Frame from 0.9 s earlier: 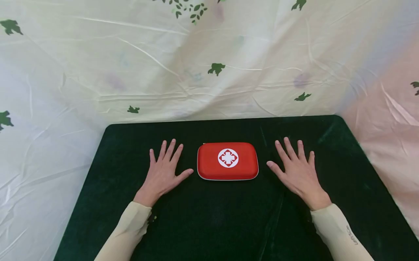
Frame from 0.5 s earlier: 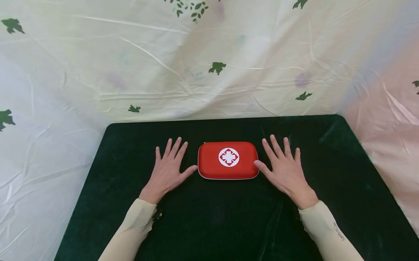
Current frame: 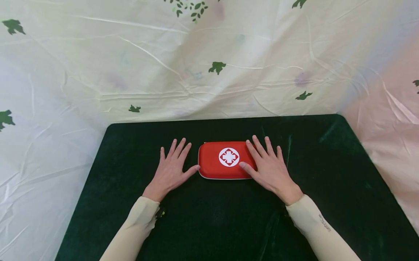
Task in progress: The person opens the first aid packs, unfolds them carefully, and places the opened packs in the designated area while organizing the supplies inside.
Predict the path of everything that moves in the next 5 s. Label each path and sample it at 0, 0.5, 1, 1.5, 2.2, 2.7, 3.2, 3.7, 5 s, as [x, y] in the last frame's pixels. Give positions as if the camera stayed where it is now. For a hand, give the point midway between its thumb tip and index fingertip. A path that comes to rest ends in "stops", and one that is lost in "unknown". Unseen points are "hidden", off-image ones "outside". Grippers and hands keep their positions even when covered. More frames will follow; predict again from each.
right hand: [245, 153] [236, 156] stops

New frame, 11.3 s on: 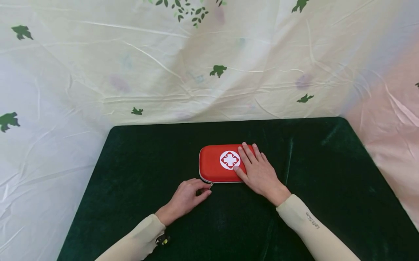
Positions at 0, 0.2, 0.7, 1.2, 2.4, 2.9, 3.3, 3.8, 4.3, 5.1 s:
left hand: [212, 191] [215, 191] [221, 192] [227, 192] [228, 192] [220, 176] [221, 173] [220, 172] unknown

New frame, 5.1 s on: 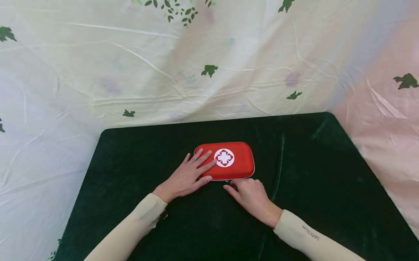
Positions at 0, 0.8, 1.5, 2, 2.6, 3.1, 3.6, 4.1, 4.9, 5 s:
right hand: [227, 188] [233, 187] [239, 187] [244, 187] [250, 185] [252, 184] [255, 183] [258, 182] [262, 176] [263, 175]

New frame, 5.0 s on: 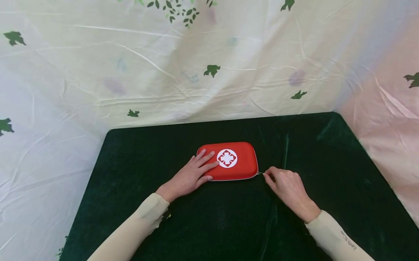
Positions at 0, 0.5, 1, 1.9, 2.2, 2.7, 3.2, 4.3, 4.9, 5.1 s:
right hand: [265, 176] [266, 171] [266, 165] [264, 158] [263, 155] [261, 149] [259, 145] [250, 141] [250, 141] [253, 143]

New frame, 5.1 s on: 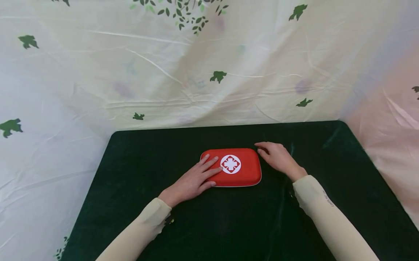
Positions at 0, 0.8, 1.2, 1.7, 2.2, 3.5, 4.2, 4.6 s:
red zippered first aid case: [230, 167] [231, 168] [231, 168] [230, 168] [230, 167] [231, 166] [230, 162] [230, 158]
left hand: [220, 177] [216, 179] [211, 173] [209, 169] [207, 162] [205, 147] [200, 144] [200, 140]
right hand: [257, 149] [255, 171] [256, 172] [256, 171] [257, 168] [259, 149] [260, 137] [260, 132]

